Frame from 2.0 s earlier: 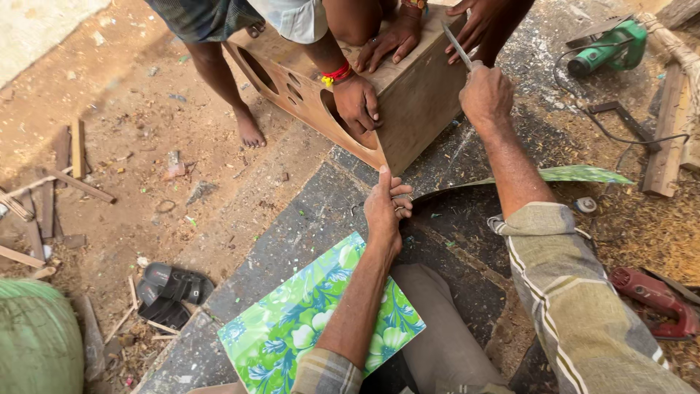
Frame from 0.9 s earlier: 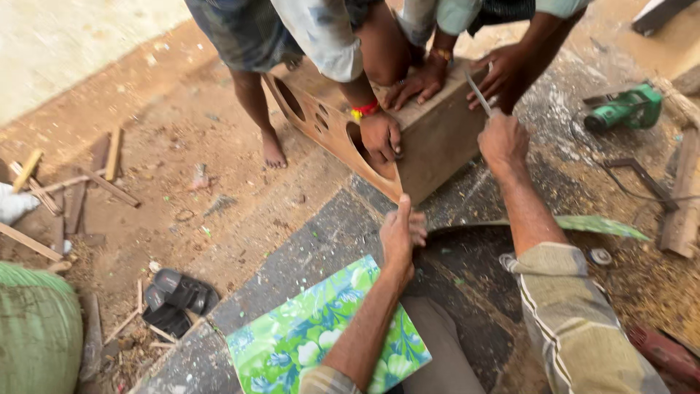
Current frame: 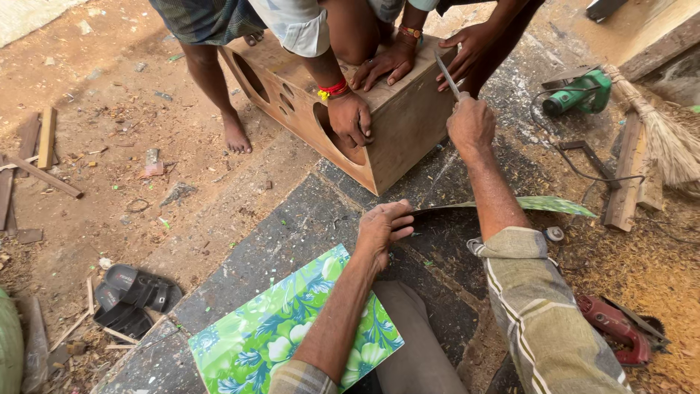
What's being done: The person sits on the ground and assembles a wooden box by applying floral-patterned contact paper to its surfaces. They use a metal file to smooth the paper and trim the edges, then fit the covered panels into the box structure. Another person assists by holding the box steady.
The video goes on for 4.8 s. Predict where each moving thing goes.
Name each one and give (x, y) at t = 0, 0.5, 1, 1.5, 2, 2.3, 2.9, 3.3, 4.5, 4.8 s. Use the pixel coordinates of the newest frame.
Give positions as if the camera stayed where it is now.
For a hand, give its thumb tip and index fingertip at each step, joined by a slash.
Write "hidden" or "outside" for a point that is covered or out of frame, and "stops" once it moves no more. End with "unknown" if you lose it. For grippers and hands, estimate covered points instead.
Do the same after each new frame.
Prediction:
flat metal file: (450, 81) (453, 97) (461, 73) (451, 82) (450, 83) (457, 121) (347, 298) (387, 321) (370, 228) (348, 222)
left hand: (403, 205)/(405, 207) (423, 220)/(406, 181) (409, 242)/(405, 243) (400, 261)/(398, 255) (397, 269)/(396, 258) (399, 267)/(398, 257) (405, 262)/(400, 263) (409, 260)/(406, 253) (369, 219)/(387, 230) (365, 210)/(385, 214)
right hand: (455, 110)/(461, 104) (461, 120)/(462, 114) (466, 105)/(465, 98) (457, 108)/(459, 107) (454, 110)/(457, 107) (442, 155)/(449, 162) (374, 282)/(381, 273) (397, 323)/(406, 312) (392, 229)/(396, 231) (377, 217)/(382, 205)

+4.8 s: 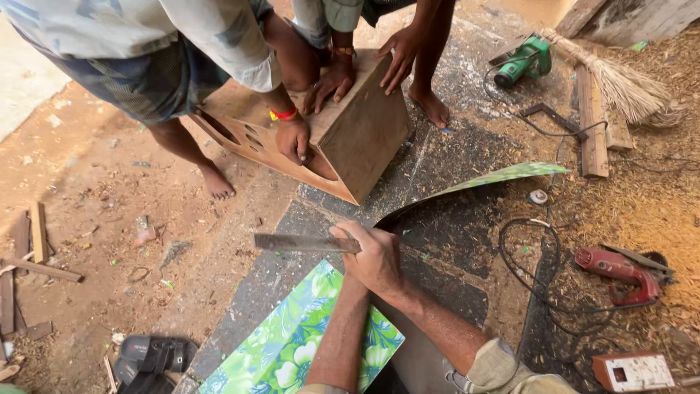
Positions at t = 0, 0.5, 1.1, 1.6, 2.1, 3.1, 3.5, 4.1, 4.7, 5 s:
flat metal file: (308, 244) (338, 234) (336, 231) (292, 249) (326, 219) (340, 267) (556, 316) (565, 336) (391, 275) (365, 293)
left hand: (340, 232)/(359, 232) (387, 249)/(377, 228) (381, 261)/(379, 256) (351, 244)/(361, 245) (385, 233)/(377, 225) (361, 244)/(375, 253) (387, 252)/(385, 244) (393, 257)/(383, 245) (392, 256)/(388, 252) (385, 254)/(381, 245)
right hand: (335, 234)/(336, 222) (338, 205)/(344, 196) (344, 226)/(346, 226) (329, 252)/(334, 248) (351, 203)/(355, 197) (321, 261)/(322, 257) (500, 341)/(431, 367) (472, 336)/(422, 355) (376, 295)/(381, 297) (368, 318)/(376, 310)

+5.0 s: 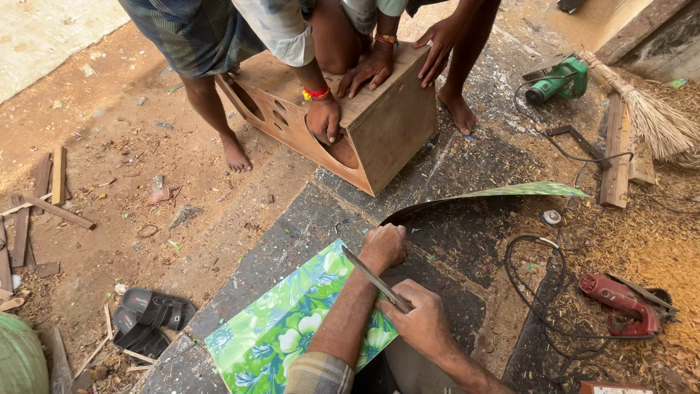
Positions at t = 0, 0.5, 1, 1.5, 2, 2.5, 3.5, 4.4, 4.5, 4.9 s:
flat metal file: (377, 281) (383, 280) (382, 269) (385, 283) (387, 282) (392, 279) (400, 260) (400, 260) (400, 259) (391, 263)
green floral-covered box: (297, 323) (297, 323) (297, 323) (297, 323) (303, 339) (310, 340) (314, 338) (318, 344) stops
left hand: (398, 247)/(395, 239) (398, 245)/(393, 233) (379, 191)/(383, 187) (353, 210)/(353, 183) (341, 333)/(303, 300) outside outside (398, 347)/(370, 320) (401, 345)/(371, 316) (396, 341)/(366, 301)
right hand: (378, 305)/(386, 299) (388, 312)/(393, 312) (383, 308)/(389, 311) (381, 311)/(386, 311) (382, 311)/(389, 312) (386, 305)/(391, 307) stops

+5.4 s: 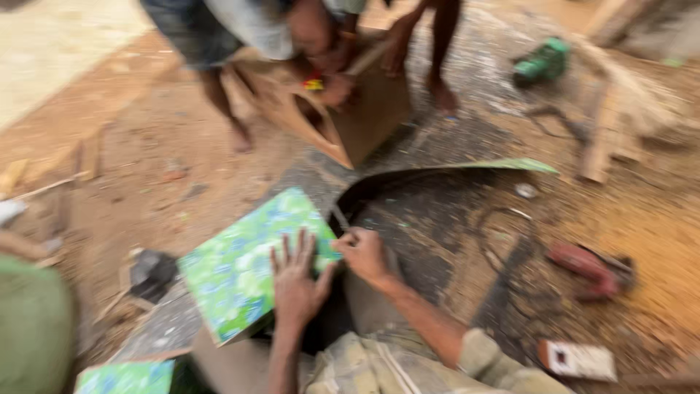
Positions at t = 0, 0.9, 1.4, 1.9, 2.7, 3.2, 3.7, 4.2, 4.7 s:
flat metal file: (341, 220) (330, 227) (354, 220) (354, 209) (326, 221) (346, 221) (619, 118) (387, 217) (371, 204)
green floral-covered box: (259, 264) (256, 267) (271, 253) (283, 253) (227, 274) (266, 259) (309, 252) (286, 258) (287, 247)
left hand: (333, 265)/(310, 233) (316, 267)/(290, 237) (274, 270)/(239, 235) (374, 235)/(341, 183) (219, 188)/(239, 102) (325, 226)/(307, 202) (375, 235)/(341, 202) (349, 228)/(320, 203) (311, 240)/(285, 218)
right hand: (335, 241)/(343, 244) (323, 249)/(332, 252) (352, 243)/(361, 248) (355, 245)/(365, 249) (325, 247)/(336, 247) (343, 244)/(353, 246) (551, 152)/(539, 176) (369, 248)/(375, 250) (357, 244)/(360, 244)

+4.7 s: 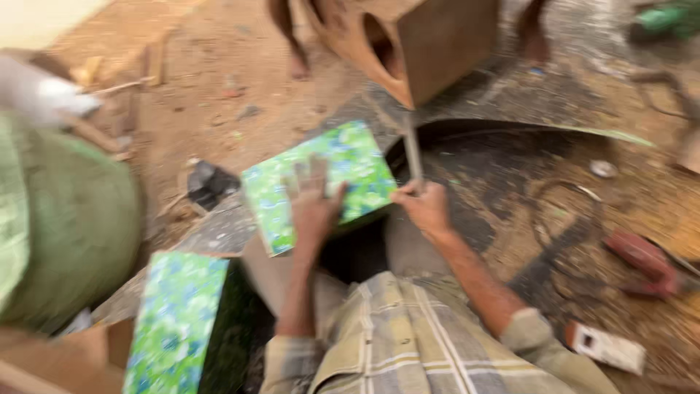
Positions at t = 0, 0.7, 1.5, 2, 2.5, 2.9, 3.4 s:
flat metal file: (413, 153) (417, 146) (400, 160) (421, 150) (437, 158) (433, 165) (436, 169)
left hand: (345, 183)/(320, 156) (294, 220)/(253, 208) (288, 212)/(244, 203) (289, 211)/(246, 199) (292, 206)/(253, 193) (292, 211)/(252, 199) (297, 216)/(256, 204)
right hand: (391, 194)/(395, 195) (398, 190)/(403, 189) (396, 187)/(403, 186) (396, 191)/(400, 191) (403, 193)/(409, 188) stops

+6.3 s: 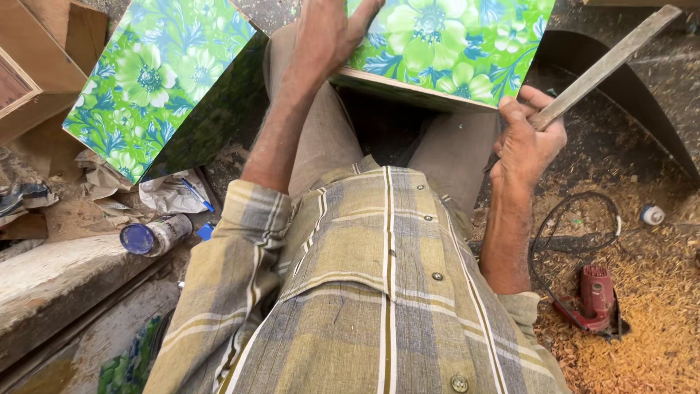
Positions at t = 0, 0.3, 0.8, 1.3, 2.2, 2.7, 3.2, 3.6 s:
flat metal file: (602, 69) (591, 71) (573, 56) (582, 71) (587, 97) (590, 91) (582, 87) (583, 87)
green floral-covered box: (440, 27) (437, 20) (432, 4) (424, 10) (428, 15) (430, 17) (425, 30) (426, 30)
left hand: (376, 0)/outside (371, 26)/outside (364, 29)/outside (356, 29)/outside (358, 26)/outside (360, 30)/outside stops
right hand: (505, 99)/(523, 90) (500, 101)/(522, 86) (507, 82)/(518, 82) (508, 79)/(519, 82) (505, 102)/(524, 91) (519, 87)/(525, 91) (518, 79)/(525, 84) (518, 81)/(526, 84)

